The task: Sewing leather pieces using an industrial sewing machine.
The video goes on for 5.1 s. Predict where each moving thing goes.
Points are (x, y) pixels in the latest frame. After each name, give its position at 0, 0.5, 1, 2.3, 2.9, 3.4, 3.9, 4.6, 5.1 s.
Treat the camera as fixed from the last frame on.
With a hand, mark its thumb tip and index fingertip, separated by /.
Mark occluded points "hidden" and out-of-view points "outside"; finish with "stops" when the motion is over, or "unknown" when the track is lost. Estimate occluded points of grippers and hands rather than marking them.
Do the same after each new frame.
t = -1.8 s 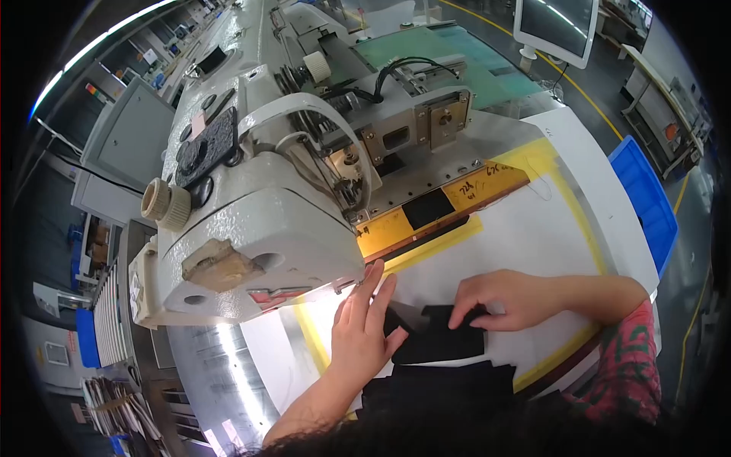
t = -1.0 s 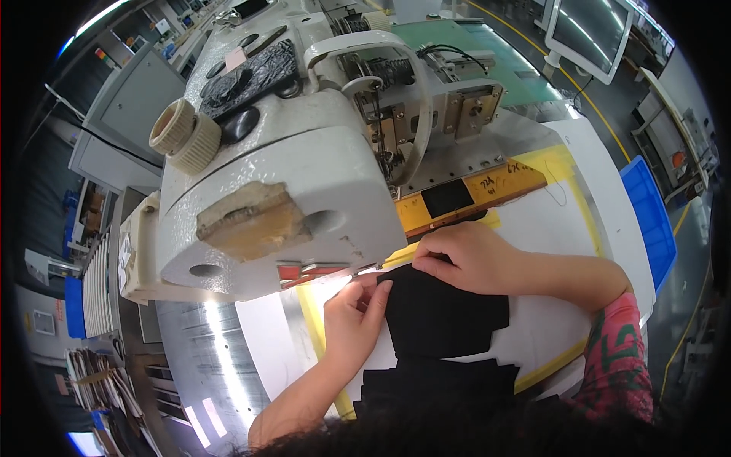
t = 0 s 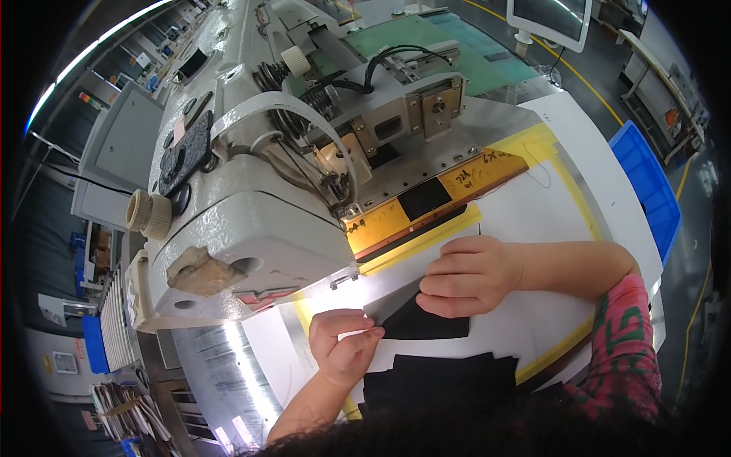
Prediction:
black notched leather panel: (420, 319) (432, 301) (434, 295) (436, 285) (434, 279) (426, 288) (427, 280) stops
left hand: (381, 321)/(368, 336) (400, 305)/(391, 293) (406, 308)/(386, 275) (410, 305)/(384, 265) (411, 305)/(386, 264) (413, 304)/(384, 265) (410, 308)/(380, 265) (412, 307)/(382, 266) (416, 308)/(383, 267)
right hand: (435, 298)/(431, 298) (395, 256)/(404, 251) (388, 250)/(397, 242) (418, 230)/(423, 222) (442, 221)/(444, 213) (428, 279)/(407, 252) (458, 264)/(445, 230) (465, 258)/(453, 225) (471, 257)/(455, 226)

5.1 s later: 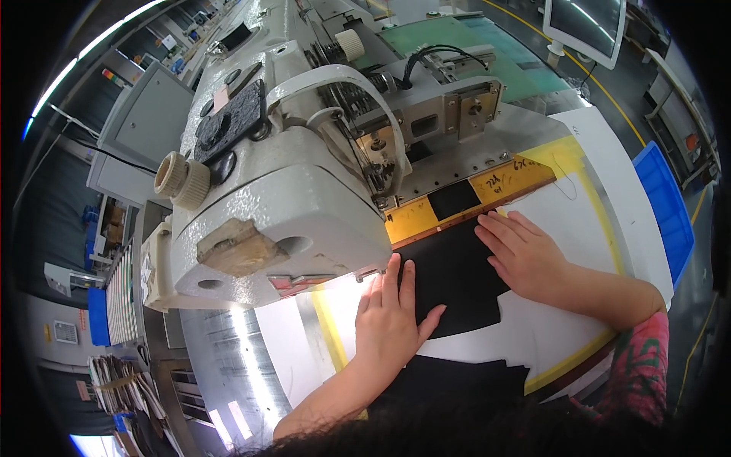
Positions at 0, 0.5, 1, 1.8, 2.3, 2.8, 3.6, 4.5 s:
black notched leather panel: (451, 280) (451, 279) (451, 279) (412, 296) (439, 290) (453, 283) (442, 286) (441, 285)
left hand: (435, 307)/(406, 264) (434, 307)/(407, 262) (434, 307)/(407, 263) (390, 320)/(363, 281) (413, 307)/(386, 274) (444, 304)/(420, 266) (477, 292)/(458, 249) (475, 287)/(459, 251)
right hand: (494, 262)/(481, 230) (489, 267)/(484, 231) (490, 266)/(483, 228) (446, 290)/(438, 248) (473, 278)/(463, 238) (491, 276)/(481, 242) (492, 275)/(480, 238) (498, 277)/(491, 261)

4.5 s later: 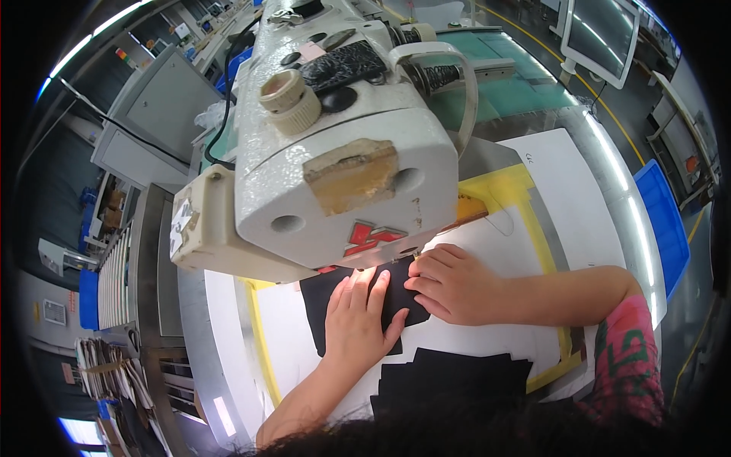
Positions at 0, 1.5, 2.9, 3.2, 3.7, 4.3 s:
black notched leather panel: (363, 303) (368, 274) (580, 402) hidden hidden hidden
left hand: (399, 308)/(383, 274) (371, 388)/(354, 364) (348, 368)/(336, 344) (348, 377)/(334, 348) (235, 418)/(233, 419) (247, 418)/(244, 419)
right hand: (421, 302)/(413, 287) (379, 330)/(370, 309) (541, 412)/(540, 403) (503, 366)/(501, 358) (396, 297)/(398, 297) (394, 303)/(398, 303)

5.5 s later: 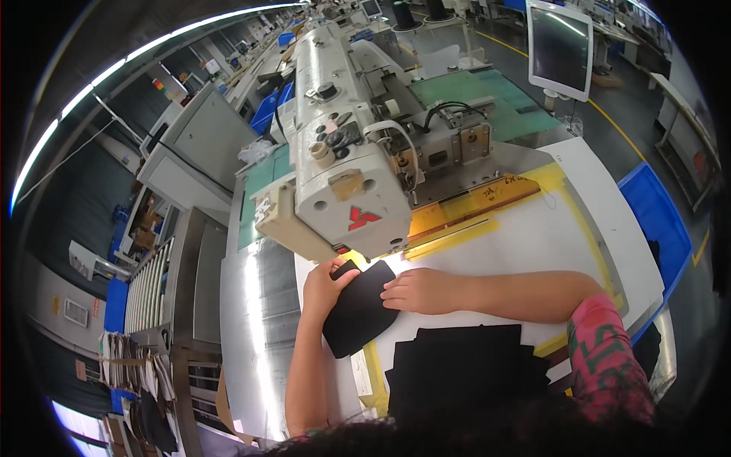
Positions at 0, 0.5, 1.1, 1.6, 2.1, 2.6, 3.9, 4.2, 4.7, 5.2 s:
small black leather piece: (360, 308) (445, 230) (458, 208) stops
black notched leather panel: (460, 366) (460, 366) (460, 366) (460, 366) (460, 366) (475, 372) (463, 281) stops
left hand: (356, 271)/(341, 267) (408, 306)/(405, 294) (456, 285)/(435, 243) (444, 289)/(430, 253) (448, 292)/(432, 258) (446, 349)/(433, 326) (442, 294)/(429, 259) (443, 293)/(430, 258) stops
right hand: (403, 304)/(390, 302) (478, 256)/(470, 228) (465, 269)/(461, 229) (468, 275)/(468, 236) (473, 278)/(473, 239) (472, 271)/(472, 234) (471, 229)/(480, 227) (473, 228)/(482, 224) (457, 272)/(443, 254) (479, 264)/(470, 238)

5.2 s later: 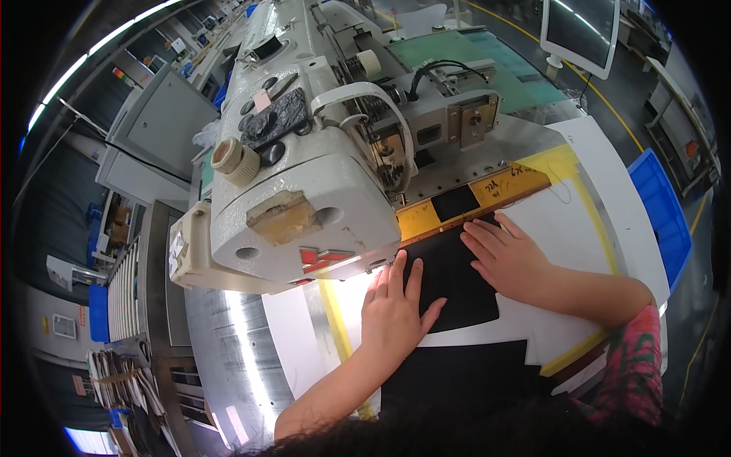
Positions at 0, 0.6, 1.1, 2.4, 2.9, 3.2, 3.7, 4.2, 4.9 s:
black notched leather panel: (452, 283) (452, 278) (449, 285) (454, 283) (467, 278) (454, 275) stops
left hand: (439, 299)/(417, 260) (436, 300)/(417, 259) (432, 301)/(411, 264) (429, 298)/(408, 267) (449, 293)/(431, 260) (491, 285)/(475, 244) unknown
right hand: (476, 265)/(466, 235) (476, 266)/(468, 233) (471, 268)/(461, 238) (476, 270)/(464, 241) (495, 262)/(484, 235) (499, 261)/(490, 233) (499, 259)/(488, 234) (499, 259)/(490, 234) (501, 255)/(493, 240)

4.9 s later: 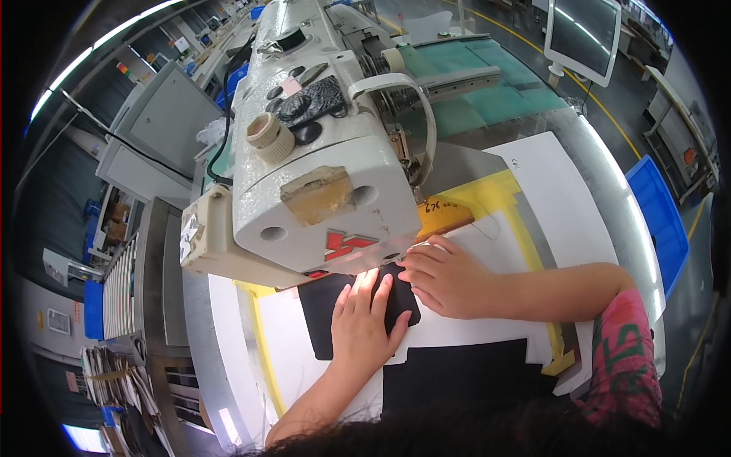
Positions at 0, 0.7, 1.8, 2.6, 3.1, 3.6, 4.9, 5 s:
small black leather piece: hidden (372, 236) (689, 345) hidden hidden hidden hidden hidden
black notched leather panel: (356, 308) (363, 300) (635, 369) hidden hidden hidden hidden hidden
small black leather piece: hidden hidden hidden hidden (260, 438) (276, 424) (176, 400) (229, 360)
left hand: (401, 314)/(386, 277) (339, 366)/(333, 364) (324, 338)/(326, 319) (307, 364)/(305, 361) (225, 442)/(226, 439) (270, 420)/(267, 417) (195, 395)/(204, 400) (238, 373)/(243, 374)
right hand: (415, 292)/(406, 277) (368, 350)/(353, 326) unknown

